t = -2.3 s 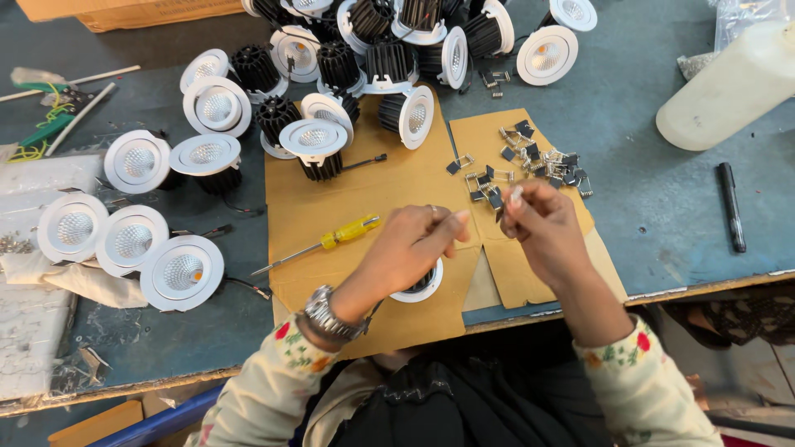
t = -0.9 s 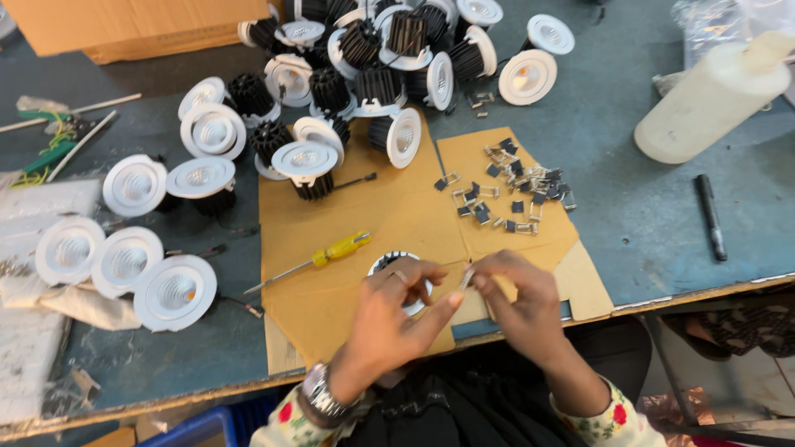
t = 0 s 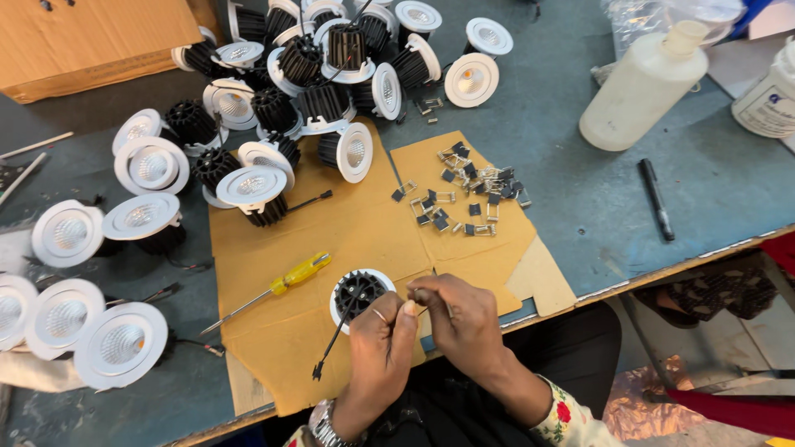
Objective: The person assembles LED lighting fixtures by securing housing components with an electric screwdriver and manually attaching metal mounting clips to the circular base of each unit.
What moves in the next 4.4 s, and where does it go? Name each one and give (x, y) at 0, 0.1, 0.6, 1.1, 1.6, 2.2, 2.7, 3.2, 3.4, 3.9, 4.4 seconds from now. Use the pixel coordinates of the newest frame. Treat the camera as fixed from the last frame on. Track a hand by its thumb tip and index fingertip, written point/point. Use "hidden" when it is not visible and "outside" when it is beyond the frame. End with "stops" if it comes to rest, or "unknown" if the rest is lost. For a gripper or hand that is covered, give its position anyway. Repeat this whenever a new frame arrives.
white downlight with black heat sink: (361, 299) (361, 299) (361, 299) (413, 311) (415, 309) (396, 307) (394, 311) (398, 323) (403, 322) (369, 300) (369, 300)
yellow-handled screwdriver: (278, 287) (278, 287) (278, 287) (278, 287) (278, 287) (278, 287) (278, 287) (278, 287) (278, 287) (251, 247) (369, 258)
metal spring clip with black tab: (416, 302) (416, 303) (445, 355) (430, 354) (434, 343) (431, 353) (432, 354) (419, 347) (414, 345) (402, 340) hidden
left hand: (407, 306)/(401, 329) (401, 303)/(407, 326) (404, 320)/(387, 323) (412, 340)/(416, 306) (431, 346)/(418, 310) (428, 332)/(416, 308) (420, 334)/(417, 308) (425, 319)/(418, 313) (407, 295)/(402, 282) (291, 252)/(275, 242) (381, 272)/(393, 267)
right hand: (425, 293)/(415, 282) (423, 291)/(415, 285) (448, 363)/(443, 342) (436, 361)/(424, 358) (439, 354)/(429, 353) (431, 368)/(425, 374) (431, 358)/(434, 356) (424, 353)/(432, 345) (414, 349)/(424, 339) (403, 347)/(411, 340) (402, 354)/(408, 343)

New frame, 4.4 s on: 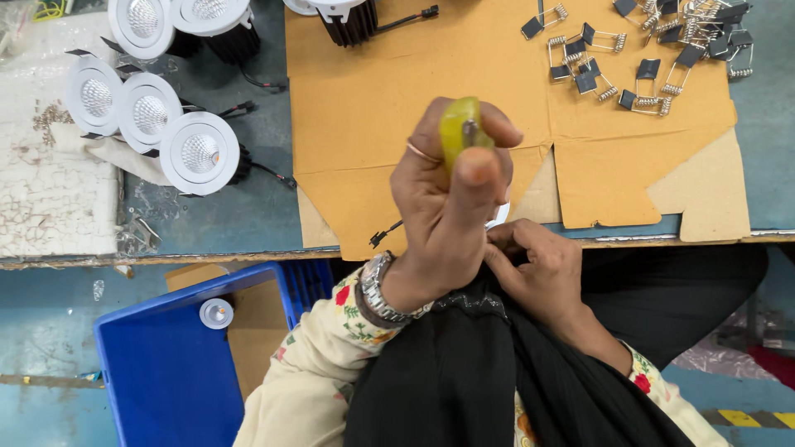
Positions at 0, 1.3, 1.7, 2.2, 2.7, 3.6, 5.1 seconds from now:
yellow-handled screwdriver: (463, 134) (532, 189) (578, 193) (581, 161) (527, 242) (480, 170) (453, 92)
metal spring clip with black tab: hidden hidden hidden hidden hidden (504, 231) (496, 245)
left hand: (474, 172)/(501, 155) (566, 202)/(569, 165) (589, 193)/(592, 177) (611, 177)/(615, 146) (570, 244)/(568, 208) (546, 181)/(544, 165) (489, 127)/(468, 92)
right hand: (482, 245)/(494, 237) (498, 251)/(508, 248) (499, 258)/(505, 251) (494, 246)/(499, 234) (499, 250)/(498, 231) (509, 232)/(514, 234) (502, 241)/(507, 238)

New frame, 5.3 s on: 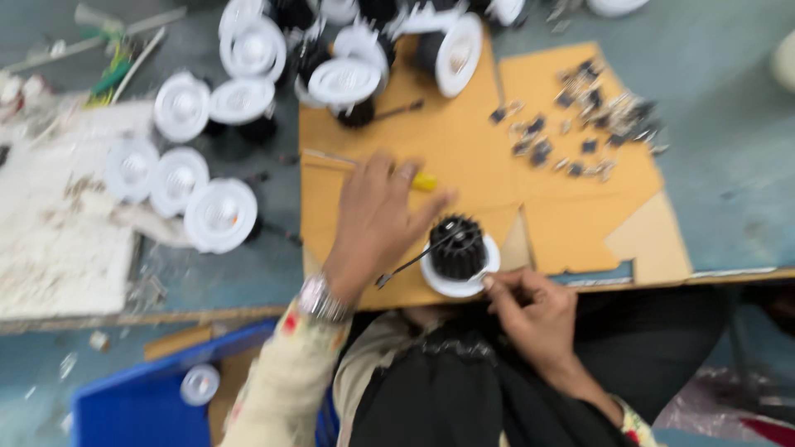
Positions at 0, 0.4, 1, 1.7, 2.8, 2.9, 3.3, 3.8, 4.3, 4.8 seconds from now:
white downlight with black heat sink: (458, 255) (452, 270) (439, 241) hidden (451, 220) (451, 220) (482, 250) (484, 257) (475, 248) (474, 257)
yellow-handled screwdriver: (391, 174) (382, 145) stops
metal spring clip with black tab: (484, 279) (471, 307) hidden hidden (418, 222) (418, 222) hidden hidden hidden hidden
metal spring clip with black tab: hidden hidden hidden (494, 240) (516, 297) (517, 301) (504, 292) (490, 291) stops
left hand: (454, 203)/(419, 173) (461, 277)/(432, 242) (426, 229)/(479, 213) (490, 251)/(476, 248) (526, 299)/(495, 301) (521, 286)/(487, 269) (473, 259)/(502, 233) (490, 291)/(504, 252) (519, 279)/(506, 253) (506, 289)/(507, 270)
right hand: (489, 279)/(491, 277) (498, 308)/(490, 296) (498, 131)/(484, 126) (499, 250)/(508, 228) (513, 310)/(520, 292) (518, 308)/(523, 289) (508, 303)/(499, 291) (494, 298)/(486, 294) (485, 307)/(474, 307) (483, 321)/(479, 318)

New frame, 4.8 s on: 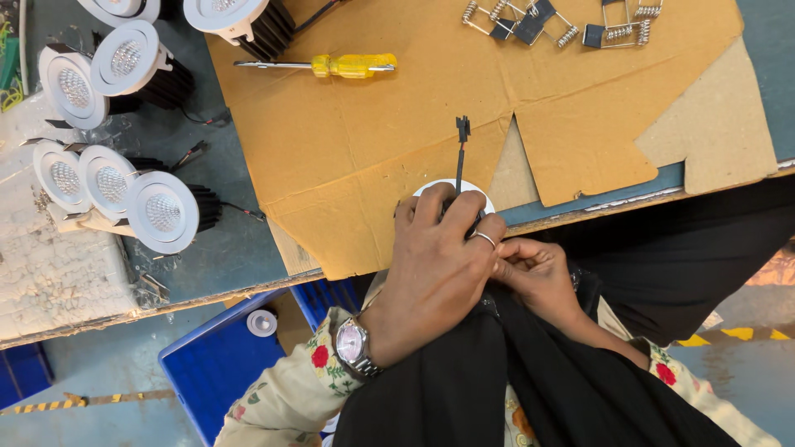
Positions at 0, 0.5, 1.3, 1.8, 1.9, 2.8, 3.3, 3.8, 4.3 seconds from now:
white downlight with black heat sink: (453, 209) (448, 203) (451, 235) (438, 216) stops
yellow-handled screwdriver: (322, 66) (322, 66) (322, 66) (322, 66) (322, 66) (332, 250) (437, 257) (431, 246) (412, 278)
metal spring clip with black tab: (494, 234) (494, 239) (472, 243) (457, 246) (453, 246) (449, 254) hidden hidden hidden
left hand: (496, 253)/(494, 228) (490, 244)/(492, 223) (483, 250)/(477, 233) (465, 201)/(467, 182) (425, 166)/(425, 125) (267, 405)/(322, 319) (480, 367)/(445, 295) (506, 288)/(450, 263) (470, 316)/(427, 276)
right hand: (494, 262)/(490, 257) (496, 241)/(506, 235) (493, 257)/(505, 250) (460, 246)/(470, 239) (456, 251)/(469, 242) (446, 269)/(458, 265) (457, 269)/(461, 260) (463, 265)/(468, 259) (461, 271)/(471, 265)

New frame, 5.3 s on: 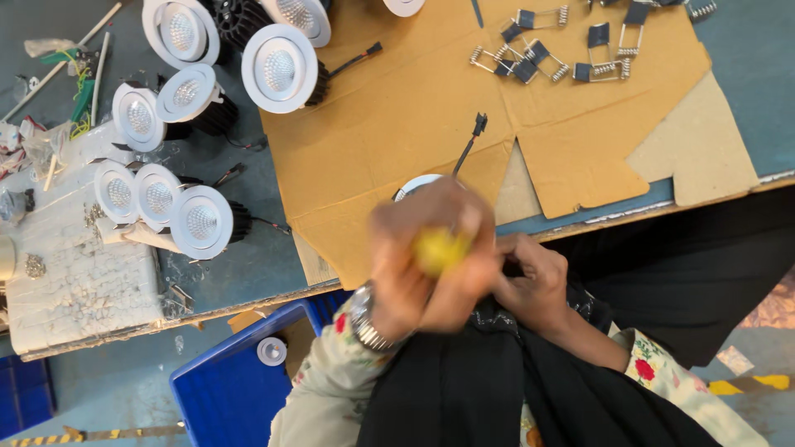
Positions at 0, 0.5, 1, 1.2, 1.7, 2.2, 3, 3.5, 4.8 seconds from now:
white downlight with black heat sink: (420, 190) (420, 190) (384, 220) (355, 229) (334, 234) (334, 234) (334, 234) (334, 234) (426, 221)
yellow-handled screwdriver: (437, 250) (353, 111) (323, 129) stops
metal spring clip with black tab: hidden (465, 242) (475, 265) (470, 276) (422, 299) (435, 304) (442, 313) (444, 303) (487, 258)
left hand: (494, 247)/(463, 208) (399, 130)/(394, 81) (390, 263)/(378, 204) (372, 263)/(341, 213) (412, 331)/(416, 308) (425, 317)/(429, 315) (432, 319)/(436, 322) (435, 300)/(440, 313) (473, 263)/(458, 232)
right hand: (478, 253)/(492, 247) (473, 243)/(481, 239) (480, 253)/(497, 280) (473, 264)/(486, 290) (441, 280)/(442, 281) (480, 314)/(473, 312) (546, 399)/(523, 367) (462, 309)/(457, 293) (483, 273)/(480, 278)

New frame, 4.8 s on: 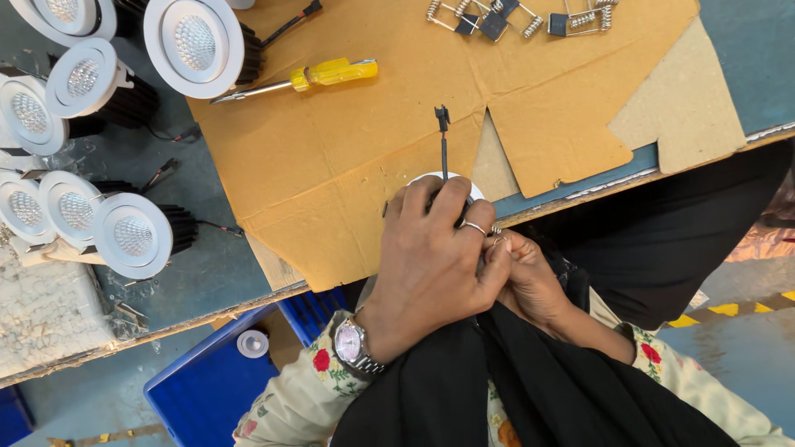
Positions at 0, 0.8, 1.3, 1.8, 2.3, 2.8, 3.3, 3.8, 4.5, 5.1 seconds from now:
white downlight with black heat sink: (443, 201) (441, 208) (448, 229) (397, 204) stops
yellow-handled screwdriver: (301, 79) (301, 79) (301, 79) (301, 79) (266, 55) (191, 271) (434, 254) (508, 187) (436, 316) (472, 330)
metal spring clip with black tab: (496, 233) (492, 236) (489, 231) (444, 225) (424, 224) hidden hidden hidden hidden hidden
left hand: (501, 247)/(482, 212) (483, 239)/(482, 214) (482, 248)/(481, 221) (394, 155)/(391, 89) (283, 77)/(248, 24) (188, 404)/(205, 257) (494, 304)/(478, 243) (581, 215)/(545, 154) outside/(456, 319) (530, 428)/(476, 321)
right hand: (493, 249)/(489, 255) (494, 238)/(502, 231) (504, 243)/(523, 237) (447, 232)/(467, 225) (417, 236)/(442, 227) (414, 247)/(435, 240) (427, 246)/(443, 234) (427, 242)/(439, 223) (429, 252)/(443, 230) (421, 260)/(434, 243)

